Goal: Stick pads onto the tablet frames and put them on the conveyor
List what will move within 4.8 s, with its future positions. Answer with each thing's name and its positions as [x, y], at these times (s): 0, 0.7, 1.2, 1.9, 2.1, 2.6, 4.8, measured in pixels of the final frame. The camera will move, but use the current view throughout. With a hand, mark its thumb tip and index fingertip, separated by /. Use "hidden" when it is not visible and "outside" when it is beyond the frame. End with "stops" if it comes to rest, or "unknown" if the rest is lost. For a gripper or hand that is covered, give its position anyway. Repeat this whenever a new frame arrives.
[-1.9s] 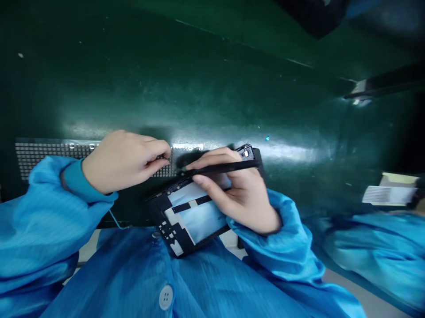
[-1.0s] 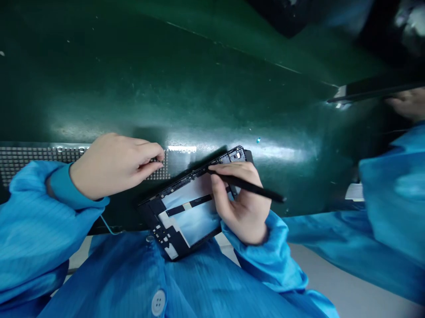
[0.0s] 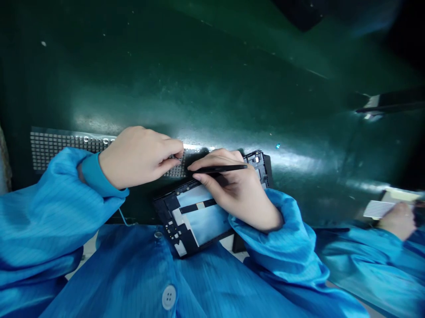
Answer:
black tweezers: [218, 169] [289, 181] [218, 171] [320, 198] [314, 227] [304, 235] [400, 245]
black tablet frame: [209, 206] [209, 206] [209, 206] [210, 204] [213, 202] [219, 203] outside
left hand: [174, 158]/[171, 160] [176, 156]/[170, 160] [172, 158]/[170, 160] [191, 179]/[177, 168] [191, 211]/[186, 177] [203, 219]/[178, 169] [201, 221]/[205, 203]
right hand: [193, 173]/[189, 171] [246, 172]/[248, 168] [192, 175]/[189, 171] [271, 193]/[274, 186] [277, 216]/[280, 213] [267, 220]/[274, 218] [396, 243]/[356, 222]

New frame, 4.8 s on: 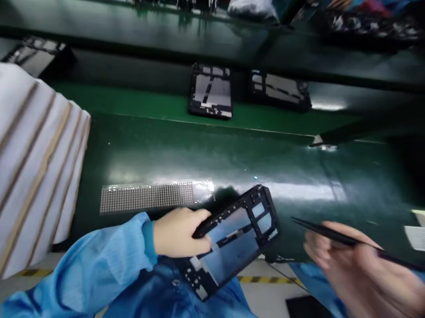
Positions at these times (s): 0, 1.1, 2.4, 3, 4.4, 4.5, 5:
black tweezers: [355, 243] [216, 164] [210, 168] [223, 221] [253, 191] [250, 195] [238, 180]
black tablet frame: [229, 240] [211, 224] stops
left hand: [208, 244]/[211, 231] [184, 192]/[185, 190] [186, 192]/[187, 187] [184, 191]/[186, 186] stops
right hand: [355, 243]/[320, 229] [204, 175]/[202, 174] [197, 178]/[196, 176] [205, 225]/[203, 218] [233, 193]/[232, 192] [229, 199]/[228, 196] [213, 188]/[209, 185]

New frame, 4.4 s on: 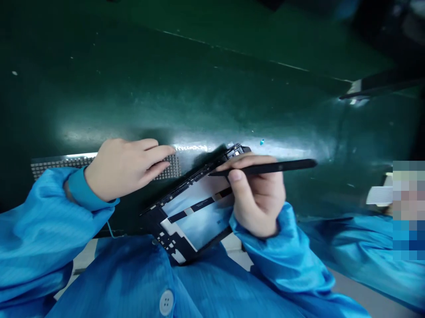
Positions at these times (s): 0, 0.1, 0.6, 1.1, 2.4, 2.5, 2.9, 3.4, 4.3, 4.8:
black tweezers: [266, 168] [257, 171] [244, 150] [205, 140] [207, 143] [207, 143] [288, 159] [300, 219] [290, 269] hidden
black tablet frame: [198, 208] [198, 208] [198, 208] [198, 208] [198, 208] [198, 208] [198, 208] [223, 210] [270, 235] outside
left hand: [165, 159]/[169, 152] [164, 159]/[169, 150] [165, 159]/[169, 150] [165, 160]/[169, 151] [165, 160]/[170, 150] [165, 160]/[171, 151] [166, 170]/[166, 155] [192, 224]/[175, 180] [214, 229]/[208, 200] [134, 142]/[131, 130]
right hand: [232, 169]/[232, 168] [225, 175]/[224, 172] [203, 161]/[199, 156] [187, 151]/[180, 150] [189, 154]/[181, 152] [189, 155]/[180, 153] [251, 169]/[242, 164] [273, 214]/[271, 210] [257, 237]/[263, 221] unknown

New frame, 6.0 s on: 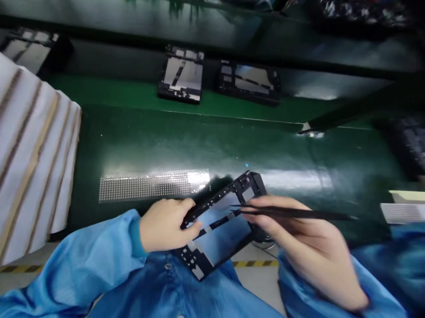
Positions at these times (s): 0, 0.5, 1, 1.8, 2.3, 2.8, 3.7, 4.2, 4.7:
black tweezers: [292, 213] [206, 171] [206, 168] [215, 199] [208, 172] [219, 199] [210, 173] [233, 169] [242, 183]
black tablet frame: [219, 225] [206, 218] stops
left hand: [200, 223]/[193, 215] [178, 184]/[177, 182] [180, 181]/[180, 180] [181, 182]/[182, 183] [181, 182]/[181, 184] [181, 182]/[183, 181] stops
right hand: [250, 208]/[244, 199] [194, 178]/[193, 174] [196, 178]/[196, 175] [194, 201]/[192, 191] [195, 179]/[194, 176] [205, 202]/[206, 197] [196, 181]/[194, 178] [213, 178]/[214, 173] [221, 187]/[224, 183]

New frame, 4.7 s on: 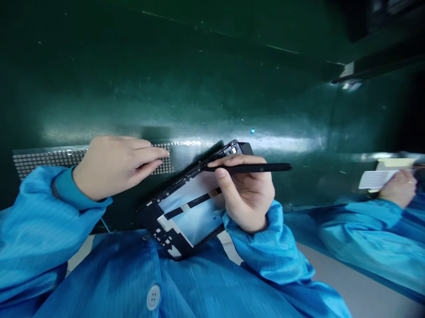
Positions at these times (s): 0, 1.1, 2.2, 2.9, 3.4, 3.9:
black tweezers: [249, 168] [262, 154] [200, 159] [290, 210] [289, 219] [254, 252]
black tablet frame: [194, 201] [194, 201] [194, 201] [207, 202] [207, 200] [257, 208]
left hand: [159, 158]/[165, 155] [159, 157]/[166, 155] [160, 156]/[167, 154] [186, 220]/[173, 173] [181, 220]/[173, 171] [202, 216]/[203, 179]
right hand: [216, 171]/[221, 166] [218, 160]/[226, 157] [180, 166]/[177, 165] [266, 207]/[271, 204] [256, 210]/[267, 209] [231, 229]/[241, 211]

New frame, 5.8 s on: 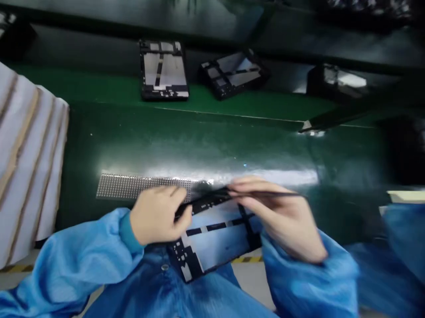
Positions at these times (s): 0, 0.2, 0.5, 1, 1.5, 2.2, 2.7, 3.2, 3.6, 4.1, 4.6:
black tweezers: [262, 193] [211, 170] [212, 169] [223, 216] [222, 217] [216, 176] [225, 218] [214, 175] [215, 175] [259, 206] [230, 179]
right hand: [237, 195]/[235, 190] [196, 175]/[194, 175] [197, 175]/[195, 174] [211, 212]/[210, 206] [200, 210]/[195, 201] [201, 179]/[197, 178] [204, 217]/[206, 211] [200, 180]/[197, 178] [200, 179]/[199, 180] [234, 200]/[236, 196] [211, 185]/[206, 181]

